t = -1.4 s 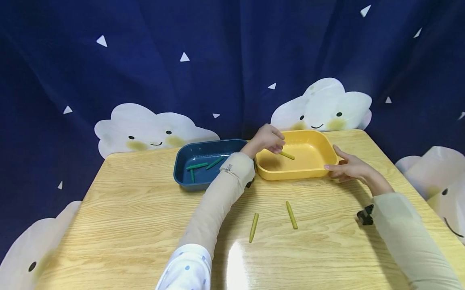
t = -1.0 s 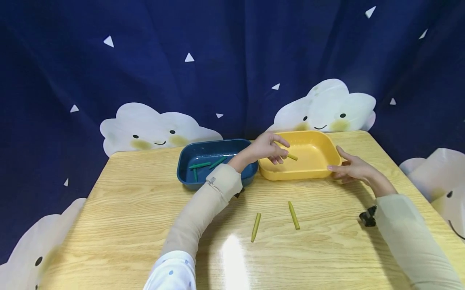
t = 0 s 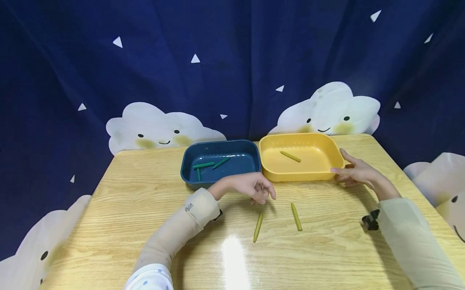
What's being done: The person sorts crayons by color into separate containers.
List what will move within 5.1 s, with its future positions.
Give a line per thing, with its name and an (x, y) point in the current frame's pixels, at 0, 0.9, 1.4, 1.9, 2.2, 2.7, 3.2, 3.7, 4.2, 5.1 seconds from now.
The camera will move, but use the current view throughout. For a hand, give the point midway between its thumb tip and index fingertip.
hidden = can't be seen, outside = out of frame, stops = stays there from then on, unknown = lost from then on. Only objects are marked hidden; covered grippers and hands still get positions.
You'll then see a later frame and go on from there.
yellow crayon: (258, 227) (258, 227) (258, 228) (262, 230) (271, 222) (288, 198) (294, 170) (298, 157) (303, 144) (316, 129)
left hand: (271, 201) (262, 216) (259, 218) (259, 218) (266, 211) (278, 191) (282, 168) (285, 155) (291, 142) (306, 125)

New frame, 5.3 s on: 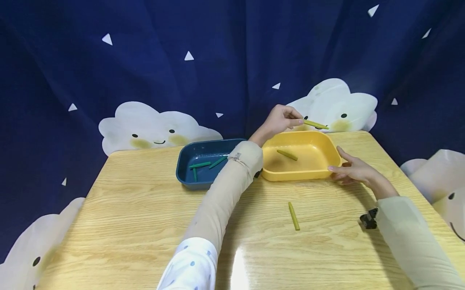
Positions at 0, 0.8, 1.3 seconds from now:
yellow crayon: (315, 124) (313, 131) (297, 151)
left hand: (305, 121) (305, 128) (296, 138)

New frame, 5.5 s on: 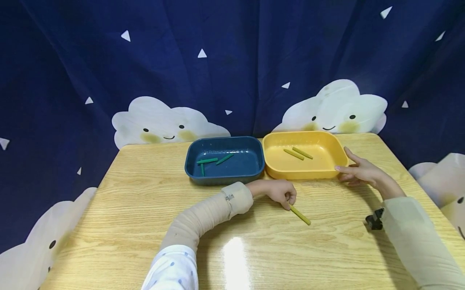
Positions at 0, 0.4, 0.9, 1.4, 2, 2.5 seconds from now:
yellow crayon: (299, 214) (311, 198) (316, 176) (321, 158) (328, 141) (327, 129)
left hand: (292, 207) (301, 193) (303, 173) (309, 155) (315, 139) (317, 127)

